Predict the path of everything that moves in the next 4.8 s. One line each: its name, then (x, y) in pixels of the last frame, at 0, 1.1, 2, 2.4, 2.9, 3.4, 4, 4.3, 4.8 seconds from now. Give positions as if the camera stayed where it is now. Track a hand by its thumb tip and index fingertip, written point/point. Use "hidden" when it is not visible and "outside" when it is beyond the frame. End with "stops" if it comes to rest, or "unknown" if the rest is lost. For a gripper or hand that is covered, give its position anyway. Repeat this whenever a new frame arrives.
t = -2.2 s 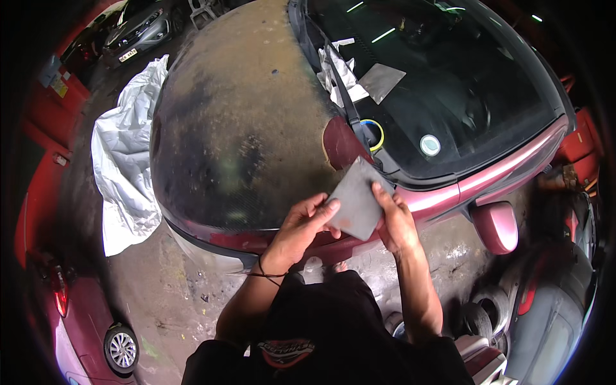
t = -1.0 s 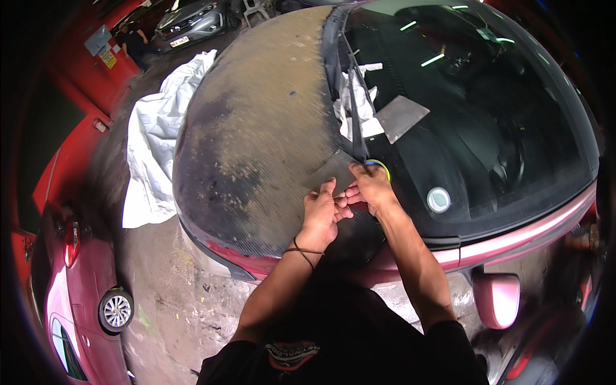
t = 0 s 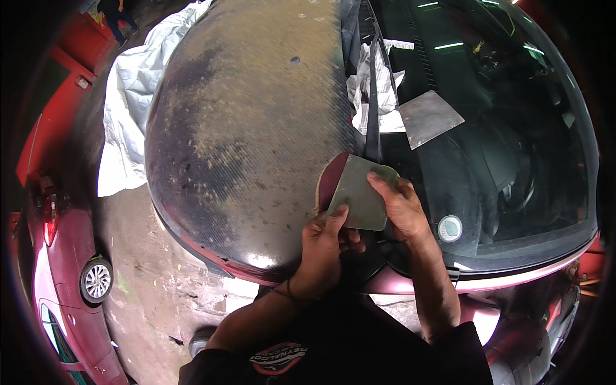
flat rectangular metal scraper: (362, 193) (354, 189) (352, 192) (354, 190) (345, 184) (387, 242) (395, 248) stops
left hand: (344, 206)/(354, 219) (333, 207)/(344, 217) (331, 214)/(344, 224) (335, 213)/(351, 221) (306, 183)/(313, 197) (340, 141)/(330, 140) (331, 137)/(321, 129) (322, 135)/(312, 131) (329, 140)/(309, 142)
right hand: (373, 173)/(364, 179) (365, 172)/(363, 180) (362, 178)/(363, 191) (362, 174)/(371, 190) (351, 160)/(355, 181) (404, 234)/(401, 248) (409, 245)/(402, 252) (414, 248)/(404, 248) (412, 247)/(403, 247)

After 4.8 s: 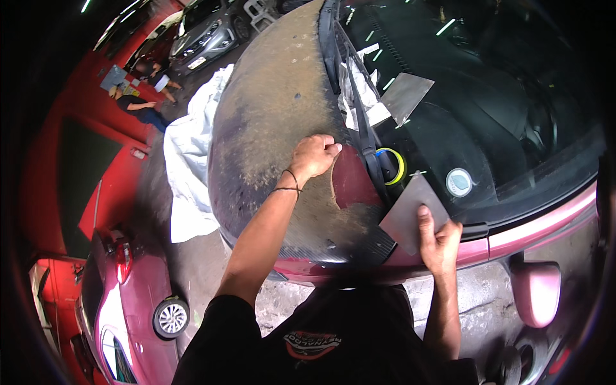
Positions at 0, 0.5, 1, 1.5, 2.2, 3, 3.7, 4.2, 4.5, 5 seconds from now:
flat rectangular metal scraper: (413, 214) (383, 310) (351, 312) (296, 274) (294, 263) (294, 263) (312, 302) (310, 304) (314, 306) (326, 281)
left hand: (340, 146)/(327, 152) (335, 162)/(327, 166) (216, 194)/(219, 193) (250, 274)/(248, 276) (241, 260)/(242, 259) (270, 253)/(272, 249) (290, 259)/(289, 251) (300, 252)/(296, 246) (282, 225)/(280, 221) (292, 255)/(292, 249)
right hand: (422, 207)/(422, 214) (397, 319)/(389, 319) (364, 318)/(354, 325) (303, 282)/(300, 277) (297, 270)/(298, 267) (294, 267)/(295, 265) (312, 307)/(314, 306) (310, 308)/(310, 311) (314, 312)/(313, 312) (330, 292)/(329, 285)

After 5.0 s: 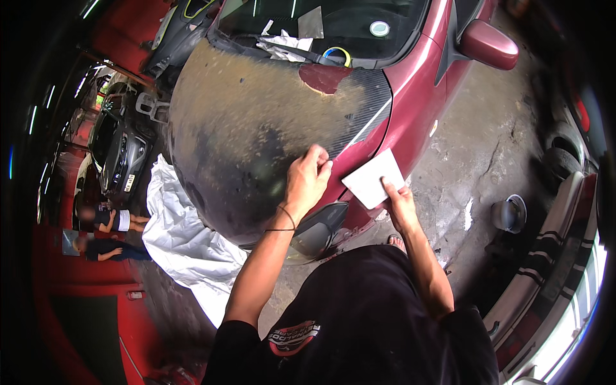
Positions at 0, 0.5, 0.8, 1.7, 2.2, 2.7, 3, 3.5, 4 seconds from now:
flat rectangular metal scraper: (373, 179) (362, 160) (365, 160) (392, 187) (418, 225) (435, 237) (437, 238) (441, 226) (470, 230)
left hand: (329, 163)/(325, 156) (347, 150)/(342, 127) (347, 150)/(343, 129) (366, 142)/(361, 129) (354, 140)/(356, 135) (358, 137)/(353, 133) (358, 140)/(342, 132) (360, 137)/(351, 136) (357, 138)/(349, 136)
right hand: (385, 181)/(379, 183) (367, 163)/(361, 161) (368, 161)/(363, 160) (398, 186)/(393, 190) (424, 225)/(419, 233) (440, 239)/(433, 243) (443, 240)/(437, 242) (445, 228)/(439, 235) (475, 235)/(468, 236)

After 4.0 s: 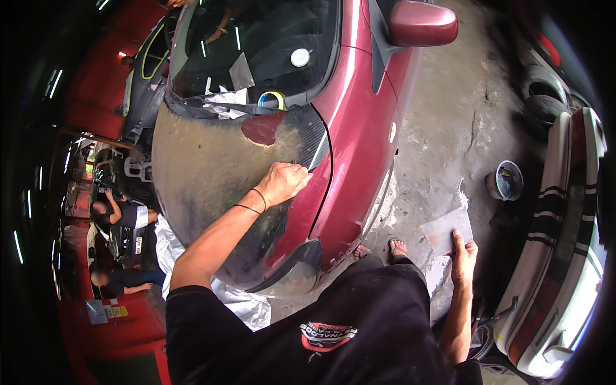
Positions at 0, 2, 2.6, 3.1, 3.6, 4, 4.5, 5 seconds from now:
flat rectangular metal scraper: (447, 231) (232, 78) (232, 78) (232, 78) (232, 78) (232, 78) (240, 80) (211, 72)
left hand: (308, 178)/(300, 179) (307, 180)/(303, 182) (302, 175)/(297, 179) (300, 156)/(295, 152) (196, 33)/(196, 24) (223, 245)/(233, 240) (409, 359)/(403, 363) (369, 363)/(365, 366)
right hand: (456, 232)/(451, 234) (315, 181)/(305, 172) (310, 175)/(305, 172) (306, 160)/(309, 154) (228, 16)/(222, 3) (244, 73)/(244, 66) (250, 80)/(220, 75) (231, 71)/(196, 66)

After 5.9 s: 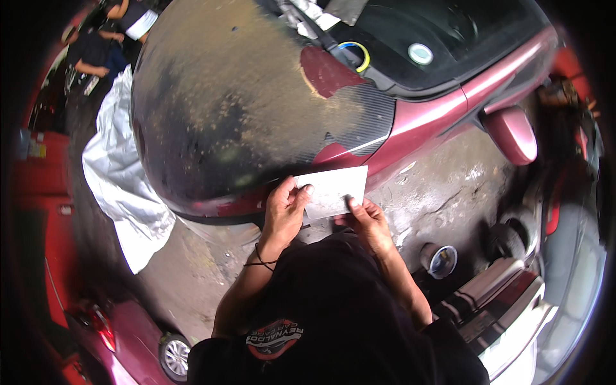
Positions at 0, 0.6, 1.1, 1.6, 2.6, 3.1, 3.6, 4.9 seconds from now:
flat rectangular metal scraper: (332, 192) (328, 175) (330, 173) (333, 174) (399, 213) (416, 131) (327, 62) (371, 72)
left hand: (311, 188)/(311, 188) (317, 179)/(317, 180) (319, 177)/(321, 176) (321, 178)/(322, 177) (358, 155)/(359, 152) (360, 153)/(356, 150) (365, 156)/(358, 152) (465, 15)/outside
right hand: (355, 199)/(344, 197) (352, 178)/(338, 179) (355, 175)/(344, 174) (358, 174)/(346, 173) (416, 220)/(405, 219) (432, 144)/(420, 136) (359, 63)/(360, 55) (463, 32)/(470, 28)

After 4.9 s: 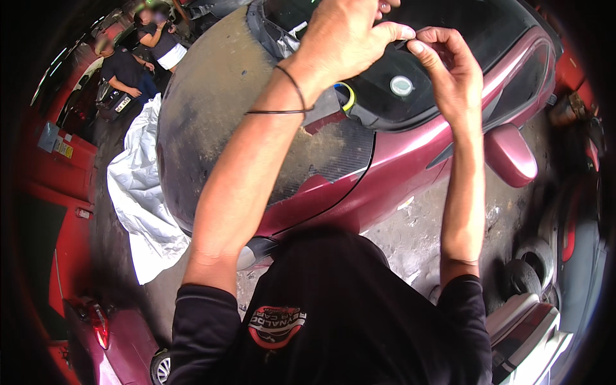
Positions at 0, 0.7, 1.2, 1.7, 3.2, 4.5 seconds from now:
flat rectangular metal scraper: (324, 104) (317, 106) (412, 97) (415, 145) (332, 221) (322, 214)
left hand: (402, 32)/(394, 16) (232, 275)/(226, 274) (229, 324)/(229, 325) (191, 256)/(191, 261) (314, 228)/(325, 223) (302, 215)/(314, 209)
right hand: (411, 51)/(420, 44) (331, 100)/(344, 82) (428, 84)/(419, 82) (431, 140)/(421, 137) (332, 199)/(331, 206) (320, 188)/(321, 194)

